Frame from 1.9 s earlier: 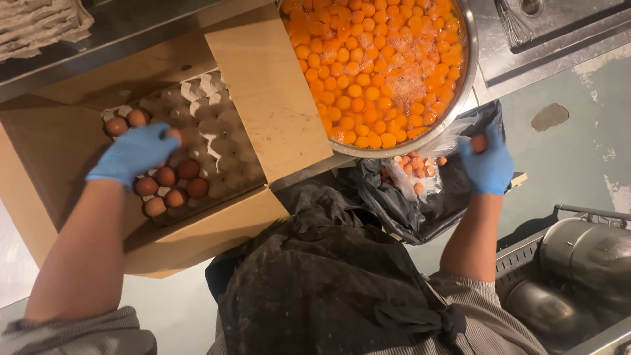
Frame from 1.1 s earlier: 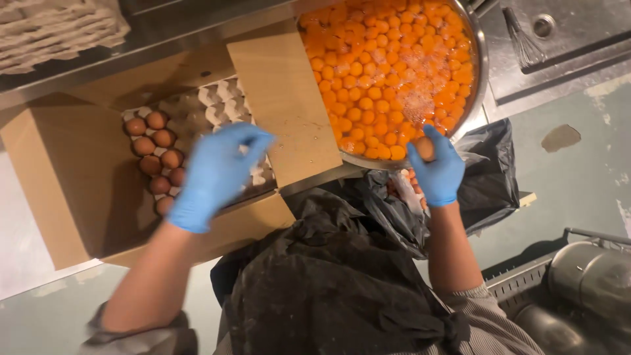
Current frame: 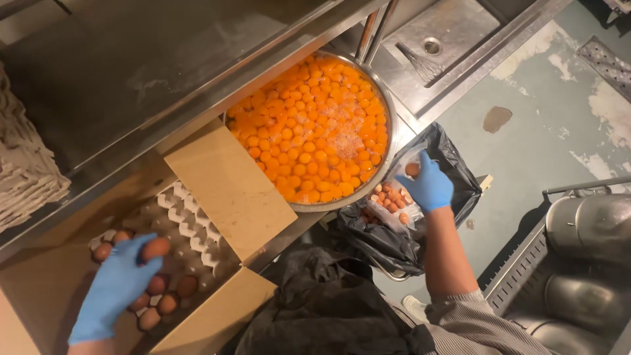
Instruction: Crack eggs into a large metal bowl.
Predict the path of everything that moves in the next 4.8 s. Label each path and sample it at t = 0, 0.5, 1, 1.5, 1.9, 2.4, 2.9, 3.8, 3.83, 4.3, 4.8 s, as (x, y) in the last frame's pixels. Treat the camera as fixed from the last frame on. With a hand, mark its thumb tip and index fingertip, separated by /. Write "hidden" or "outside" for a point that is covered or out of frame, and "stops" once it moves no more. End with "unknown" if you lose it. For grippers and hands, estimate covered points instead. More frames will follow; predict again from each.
brown egg: (155, 248) (310, 225) (374, 170) (379, 144) hidden hidden hidden hidden hidden hidden hidden
brown egg: (186, 285) (186, 285) (186, 285) (188, 279) (196, 252) (361, 189) (363, 162) (397, 136) (404, 137) hidden hidden
brown egg: (122, 238) (122, 238) (122, 238) (122, 238) (122, 238) (122, 238) (122, 238) (101, 228) (100, 228) (267, 217) (369, 174)
left hand: (160, 264)/(160, 250) (312, 237)/(309, 218) (185, 283)/(169, 276) (180, 294)/(177, 287) (209, 267)/(205, 232) (246, 241)/(247, 218) (134, 233)/(134, 236) (104, 227)/(106, 226) (105, 228)/(106, 225) (271, 229)/(266, 198) (144, 219)/(130, 207)
right hand: (398, 174)/(420, 154) (309, 230)/(298, 217) (363, 174)/(371, 158) (366, 146)/(377, 135) (388, 187)/(407, 160) (348, 188)/(357, 175) (347, 166)/(361, 153) (382, 139)/(391, 121) (388, 140)/(399, 123) (338, 201)/(348, 161) (359, 177)/(365, 163)

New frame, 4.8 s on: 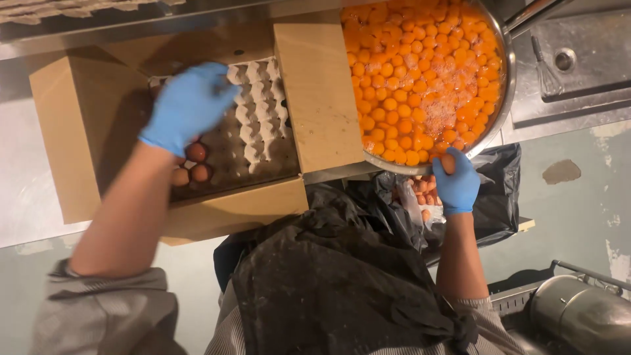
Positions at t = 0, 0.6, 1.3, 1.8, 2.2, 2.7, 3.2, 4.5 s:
brown egg: (447, 163) (466, 118) hidden hidden hidden hidden hidden hidden
brown egg: hidden hidden (355, 160) (463, 168) (482, 124) (516, 172) hidden hidden
brown egg: (196, 112) (196, 112) (196, 112) (200, 111) (203, 110) (218, 96) (421, 178) (505, 179)
brown egg: (173, 117) (173, 117) (173, 117) (173, 117) (173, 117) (173, 117) (173, 117) (211, 96)
left hand: (236, 92)/(224, 73) (172, 97)/(170, 94) (359, 168)/(358, 137) (273, 109)/(266, 84) (205, 124)/(196, 118) (212, 108)/(207, 85) (400, 192)/(405, 152) (202, 98)/(201, 90)
right hand: (436, 161)/(451, 150) (453, 111)/(468, 111) (427, 181)/(460, 149) (452, 167)/(467, 154) (465, 121)/(482, 111) (505, 165)/(530, 161) (398, 180)/(412, 154) (490, 173)/(531, 164)

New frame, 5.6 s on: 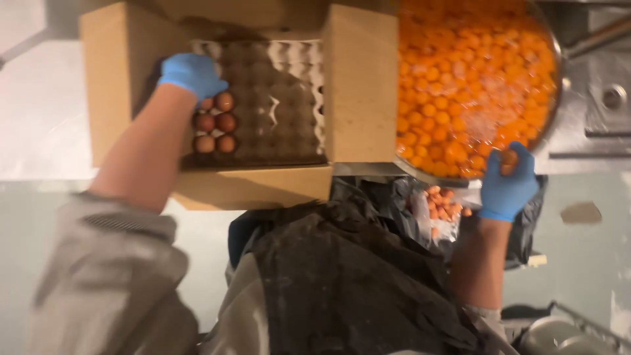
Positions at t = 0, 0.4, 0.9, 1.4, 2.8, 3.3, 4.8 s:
brown egg: (507, 160) (519, 137) (588, 154) hidden hidden hidden hidden
brown egg: (205, 103) (229, 99) (268, 93) (323, 84) (553, 171) hidden hidden
brown egg: (225, 101) (225, 101) (225, 101) hidden (222, 91) (446, 174) hidden
brown egg: (226, 121) (226, 121) (226, 121) (226, 121) (226, 121) (226, 121) (332, 118)
left hand: (221, 83)/(210, 82) (211, 98)/(207, 98) (195, 101)/(194, 97) (321, 106)/(335, 64) (221, 97)/(211, 88) (456, 191)/(443, 162) (333, 134)/(328, 105)
right hand: (497, 154)/(512, 149) (512, 135)/(521, 126) (572, 145)/(583, 138) (520, 201)/(523, 204) (531, 165)/(550, 162) (426, 182)/(482, 157) (509, 204)/(549, 192)

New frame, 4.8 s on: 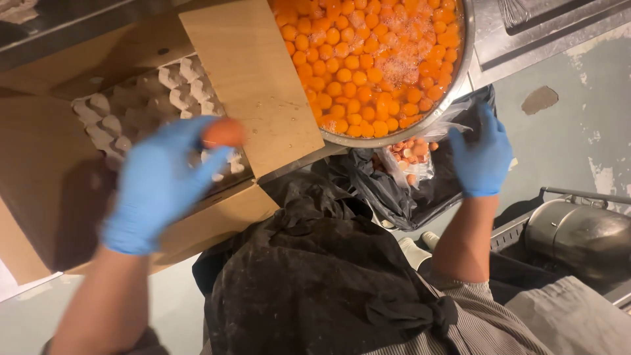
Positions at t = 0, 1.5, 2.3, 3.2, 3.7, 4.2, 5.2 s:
brown egg: (223, 133) (474, 131) hidden hidden hidden hidden hidden
brown egg: hidden (131, 140) (430, 127) (425, 68) (452, 111) (440, 52) hidden
brown egg: (160, 189) (160, 189) (160, 189) (169, 184) (175, 181) (173, 177) (418, 128)
left hand: (227, 150)/(212, 122) (134, 147)/(127, 134) (163, 139)/(142, 107) (171, 188)/(160, 186) (173, 187)/(165, 182) (171, 183)/(164, 178) (250, 127)/(232, 94)
right hand: (451, 137)/(482, 112) (454, 138)/(491, 112) (418, 126)/(434, 111) (407, 67)/(437, 39) (434, 109)/(451, 95) (424, 48)/(441, 38) (403, 124)/(417, 110)

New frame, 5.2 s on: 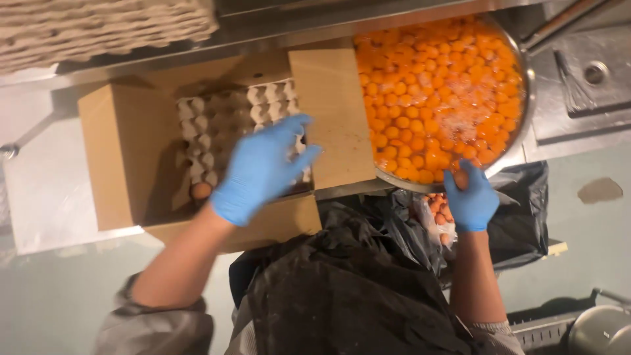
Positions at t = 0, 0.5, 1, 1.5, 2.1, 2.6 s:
brown egg: (460, 178) (460, 120) (513, 109) hidden hidden hidden
brown egg: (201, 190) (201, 190) (196, 187) (312, 155) (456, 176) (459, 107)
left hand: (317, 149)/(307, 120) (213, 174)/(197, 168) (208, 187)/(202, 183) (308, 178)/(306, 146) (232, 153)/(221, 134) (218, 203)/(207, 205)
right hand: (445, 172)/(461, 162) (439, 122)/(467, 108) (493, 100)/(529, 81) (490, 189)/(530, 167) (445, 173)/(458, 162) (453, 110)/(461, 100)

